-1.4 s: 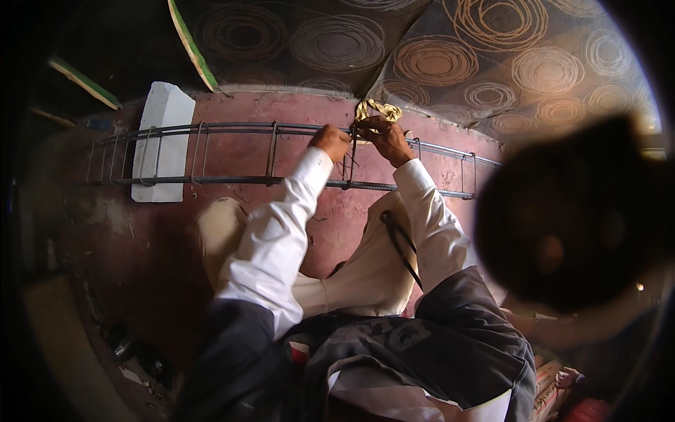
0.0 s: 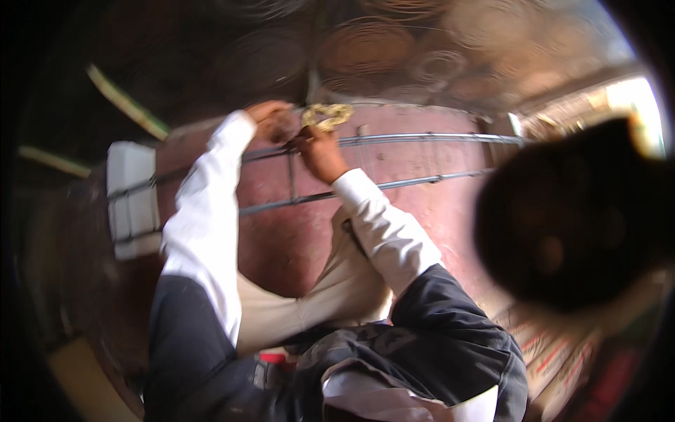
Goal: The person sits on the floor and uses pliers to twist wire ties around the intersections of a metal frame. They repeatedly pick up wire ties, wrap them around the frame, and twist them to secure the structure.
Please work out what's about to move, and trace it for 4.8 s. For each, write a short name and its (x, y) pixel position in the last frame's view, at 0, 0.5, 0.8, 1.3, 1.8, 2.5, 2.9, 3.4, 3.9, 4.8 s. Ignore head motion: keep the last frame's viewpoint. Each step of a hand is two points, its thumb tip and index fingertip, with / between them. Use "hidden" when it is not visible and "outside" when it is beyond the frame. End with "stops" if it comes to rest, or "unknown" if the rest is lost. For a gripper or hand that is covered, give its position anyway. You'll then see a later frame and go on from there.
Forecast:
long-handled black pliers: (355, 238) (355, 238) (355, 238) (355, 238) (355, 238) (355, 238) (355, 238) (355, 238) (370, 241) (334, 107)
thin wire tie: (292, 139) (297, 138) (300, 137) (305, 136) (309, 135) (307, 136) (303, 126) stops
left hand: (299, 107)/(302, 125) (287, 94)/(296, 119) (285, 126)/(291, 114) (299, 143)/(300, 125) (307, 137)/(303, 125) (308, 143)/(307, 122) (306, 133)/(304, 120) (303, 124)/(302, 121) (305, 123)/(306, 118) (305, 123)/(303, 116)
right hand: (310, 149)/(301, 145) (304, 125)/(315, 117) (326, 109)/(327, 107) (349, 109)/(345, 94) (320, 128)/(318, 126) (315, 136)/(308, 139) (329, 105)/(328, 115) (392, 295)/(405, 257) (427, 265)/(433, 254) (366, 68)/(357, 67)

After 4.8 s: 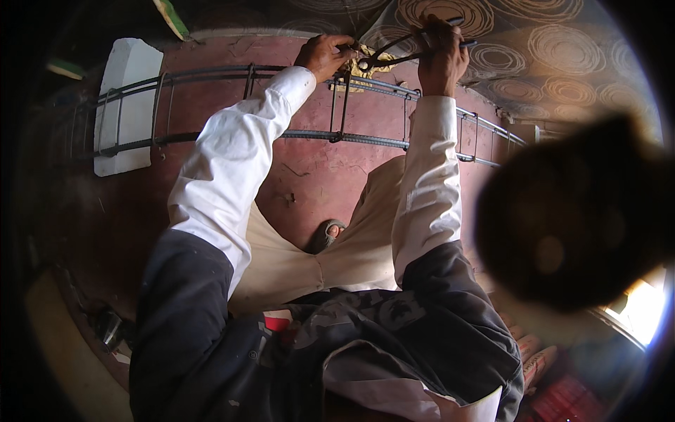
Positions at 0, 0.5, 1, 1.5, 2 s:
long-handled black pliers: (404, 49) (397, 44) (396, 45) (383, 28) (392, 35)
left hand: (354, 53)/(352, 46) (356, 53)/(355, 46) (366, 51)/(364, 42) (395, 37)/(383, 29) (402, 49)/(398, 44)
right hand: (456, 28)/(445, 22) (431, 22)/(425, 8) (448, 10)/(435, 9) outside outside

